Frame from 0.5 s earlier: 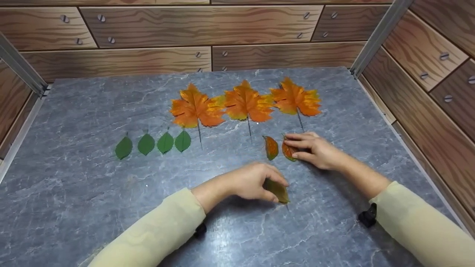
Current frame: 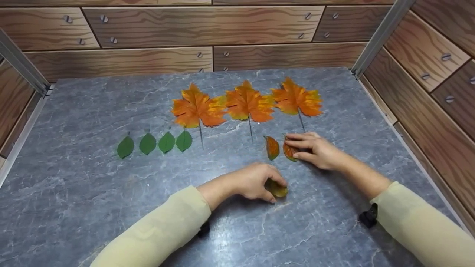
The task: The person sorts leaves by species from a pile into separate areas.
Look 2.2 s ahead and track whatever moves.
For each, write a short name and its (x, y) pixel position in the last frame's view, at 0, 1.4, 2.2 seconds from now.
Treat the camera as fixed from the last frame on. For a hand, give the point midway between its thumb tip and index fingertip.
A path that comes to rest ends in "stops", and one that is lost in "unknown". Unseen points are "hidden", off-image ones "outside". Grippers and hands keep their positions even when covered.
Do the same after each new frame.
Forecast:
small orange-yellow oval leaf: (277, 188) (266, 166) (248, 149)
left hand: (287, 196) (275, 163) (258, 147)

